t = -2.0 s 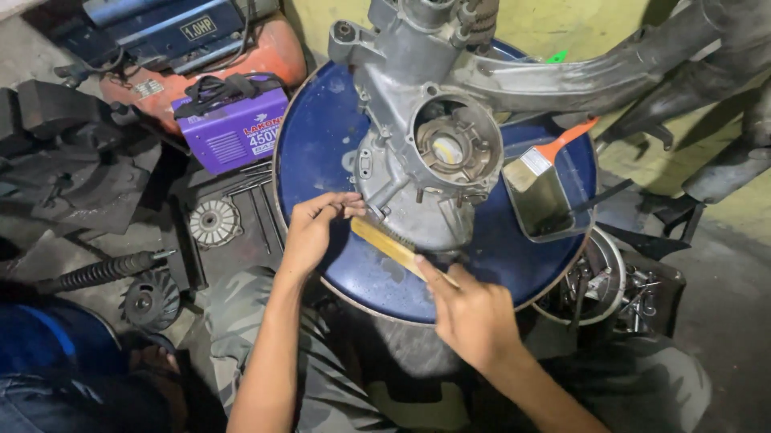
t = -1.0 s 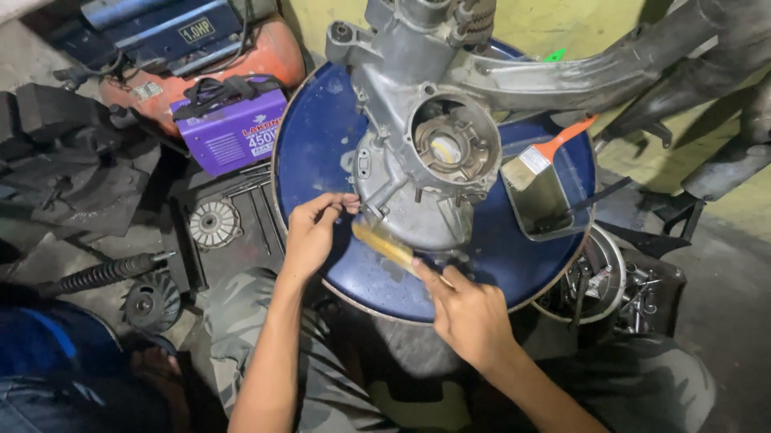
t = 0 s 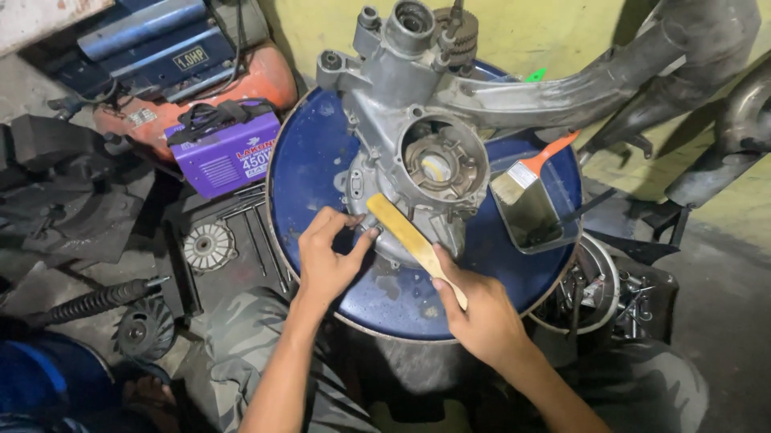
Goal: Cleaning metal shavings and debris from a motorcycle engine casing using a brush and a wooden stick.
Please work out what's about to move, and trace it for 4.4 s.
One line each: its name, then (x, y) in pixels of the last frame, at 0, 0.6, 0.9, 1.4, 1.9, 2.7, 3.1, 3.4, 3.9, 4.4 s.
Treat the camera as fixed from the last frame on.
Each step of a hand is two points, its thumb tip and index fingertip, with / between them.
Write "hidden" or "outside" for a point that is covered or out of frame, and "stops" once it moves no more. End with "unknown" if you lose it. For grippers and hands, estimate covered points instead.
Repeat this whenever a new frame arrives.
wooden-handled wire brush: (418, 248) (411, 234) (410, 248) (414, 252) (431, 254) (600, 201) (598, 196) (600, 197) (592, 201) (593, 203)
left hand: (372, 230)/(359, 228) (382, 230)/(372, 213) (365, 222)/(365, 221) (361, 226)/(359, 226) (362, 228)/(370, 220) (368, 205)/(361, 224) (390, 198)/(364, 217) (369, 204)/(357, 227) (394, 205)/(384, 186) (383, 202)/(386, 193)
right hand: (439, 285)/(435, 246) (426, 276)/(427, 237) (428, 288)/(421, 249) (428, 289)/(419, 251) (456, 290)/(446, 251) (619, 234)/(626, 205) (616, 230)/(622, 203) (615, 233)/(625, 205) (607, 234)/(615, 207) (610, 237)/(616, 208)

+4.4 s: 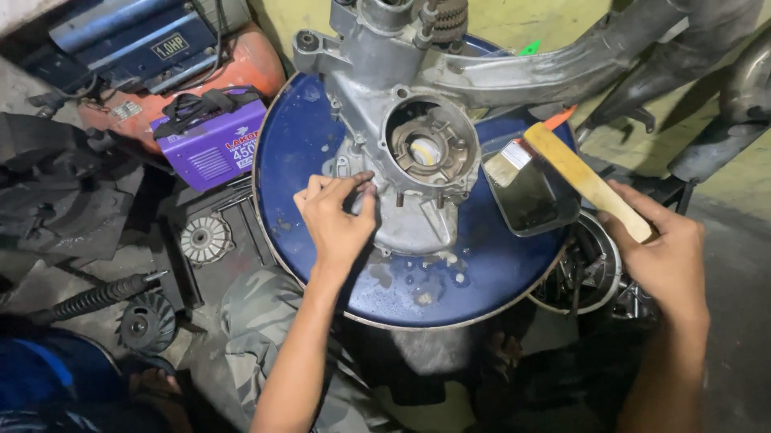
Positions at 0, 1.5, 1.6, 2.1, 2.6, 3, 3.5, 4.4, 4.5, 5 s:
wooden-handled wire brush: (588, 182) (399, 221) (408, 241) (431, 277) (569, 234) (580, 199) (562, 148) (557, 154) stops
small black toothbrush: (557, 206) (557, 206) (557, 206) (557, 206) (557, 206) (557, 206) (557, 206) (557, 206) (557, 206) (578, 217)
left hand: (368, 189)/(372, 180) (367, 206)/(367, 204) (364, 207)/(364, 201) (368, 228)/(359, 199) (388, 239)/(387, 219) (394, 251)/(384, 208) (396, 249)/(387, 209) (379, 220)/(378, 210) stops
right hand: (606, 216)/(612, 185) (414, 265)/(405, 233) (425, 282)/(418, 250) (451, 317)/(441, 281) (592, 289)/(593, 258) (620, 220)/(599, 188) (594, 129)/(610, 96) (569, 213)/(578, 194) (572, 217)/(580, 198) (590, 212)/(564, 203)

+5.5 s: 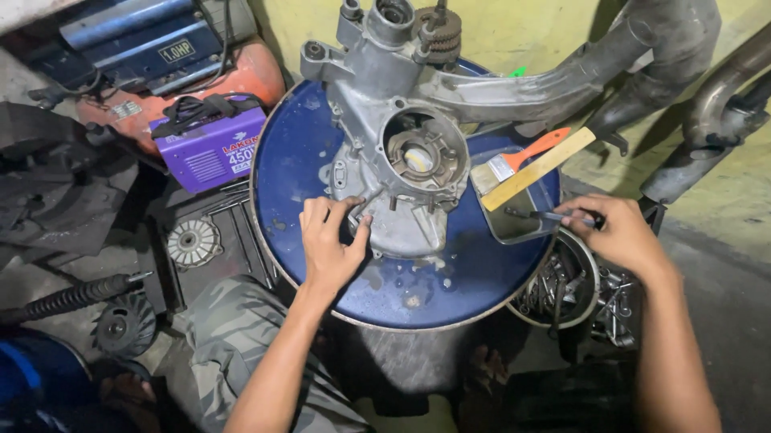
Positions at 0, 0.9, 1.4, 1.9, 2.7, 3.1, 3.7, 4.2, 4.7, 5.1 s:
small black toothbrush: (557, 216) (513, 209) (405, 250) (402, 216) (406, 234) (406, 235) (410, 231) (407, 230) (418, 223) (420, 226)
left hand: (367, 216)/(360, 204) (367, 220)/(351, 199) (353, 216)/(351, 204) (354, 213)/(350, 206) (363, 223)/(350, 207) (352, 219)/(352, 203) (355, 225)/(353, 224) (351, 229)/(354, 209) (360, 238)/(361, 210) (375, 219)/(380, 196)
right hand: (566, 223)/(553, 212) (524, 216)/(518, 202) (429, 252)/(406, 249) (420, 237)/(402, 230) (423, 257)/(403, 241) (423, 245)/(402, 237) (436, 244)/(409, 233) (444, 260)/(409, 235) (442, 248)/(410, 223) (444, 251)/(412, 226)

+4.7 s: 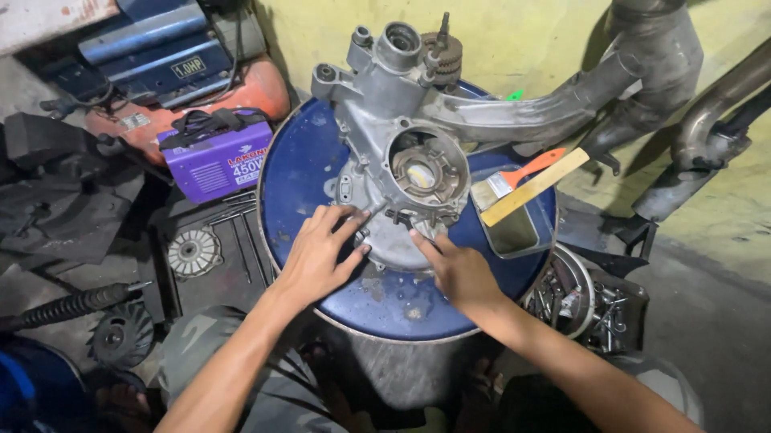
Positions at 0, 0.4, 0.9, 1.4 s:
left hand: (365, 252)/(366, 224) (379, 233)/(384, 211) (377, 220)/(378, 208) (374, 220)/(376, 208)
right hand: (443, 261)/(412, 237) (445, 264)/(414, 240) (444, 261)/(425, 247) (440, 252)/(423, 245)

